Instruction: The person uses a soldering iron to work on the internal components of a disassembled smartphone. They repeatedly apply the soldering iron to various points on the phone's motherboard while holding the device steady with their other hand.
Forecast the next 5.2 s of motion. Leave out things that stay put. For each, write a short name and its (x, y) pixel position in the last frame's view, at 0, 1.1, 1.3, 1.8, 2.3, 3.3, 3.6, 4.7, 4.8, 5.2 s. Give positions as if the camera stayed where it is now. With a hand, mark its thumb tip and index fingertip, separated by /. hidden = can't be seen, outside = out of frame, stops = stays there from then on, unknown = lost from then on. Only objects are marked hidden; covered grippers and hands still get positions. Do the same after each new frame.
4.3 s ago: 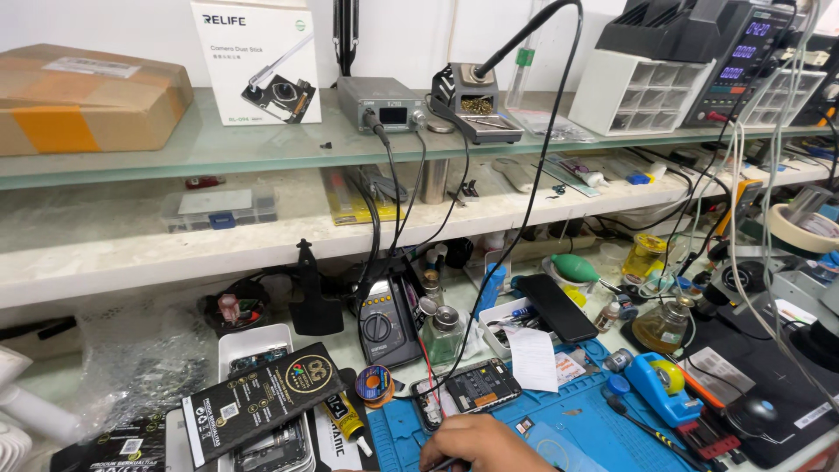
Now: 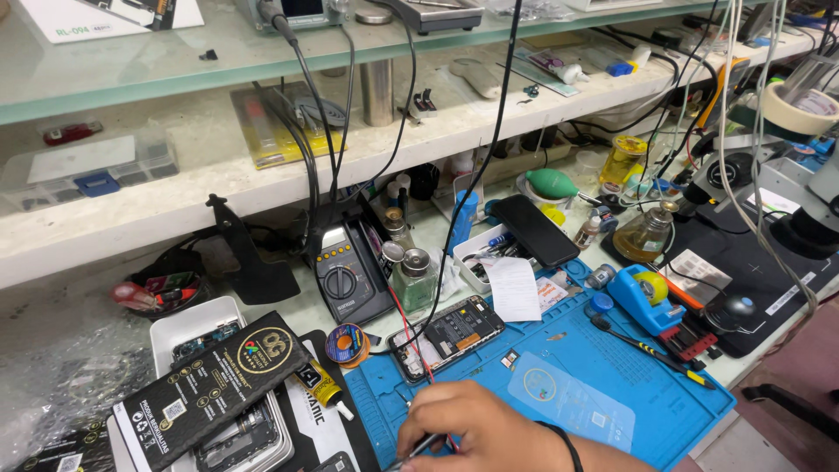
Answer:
black tweezers-like tool: (422, 448) outside outside outside outside (362, 441) (336, 444) outside outside outside
left hand: outside/(301, 435) outside/(303, 464) outside/(304, 462) outside/(323, 445) outside/(307, 457) outside/(290, 442) outside/(289, 442) outside/(292, 445) stops
right hand: (416, 471)/(411, 456) outside outside (445, 466)/(439, 452) outside (370, 446)/(370, 426) (349, 445)/(344, 424) outside/(331, 469) outside outside

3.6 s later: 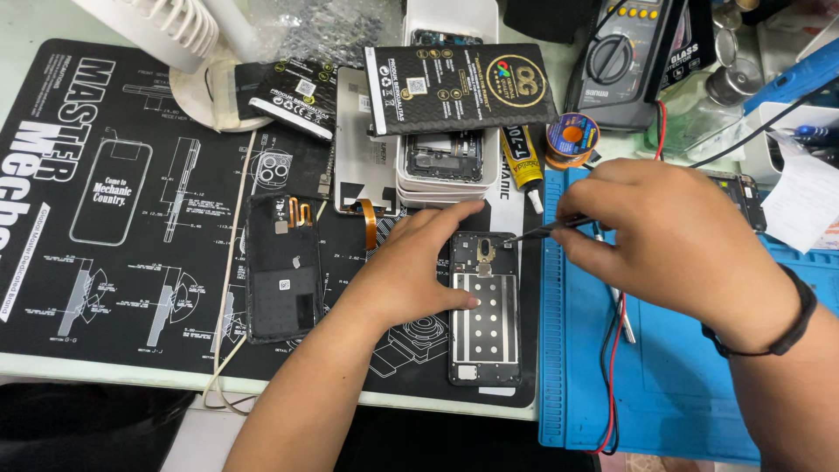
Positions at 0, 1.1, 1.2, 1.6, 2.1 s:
black tweezers-like tool: (551, 231) (528, 256) (528, 260) (516, 288) (542, 258)
right hand: (564, 240)/(573, 218) (542, 268)/(545, 248) (540, 275)/(541, 250) (531, 303)/(531, 277) (549, 270)/(560, 249)

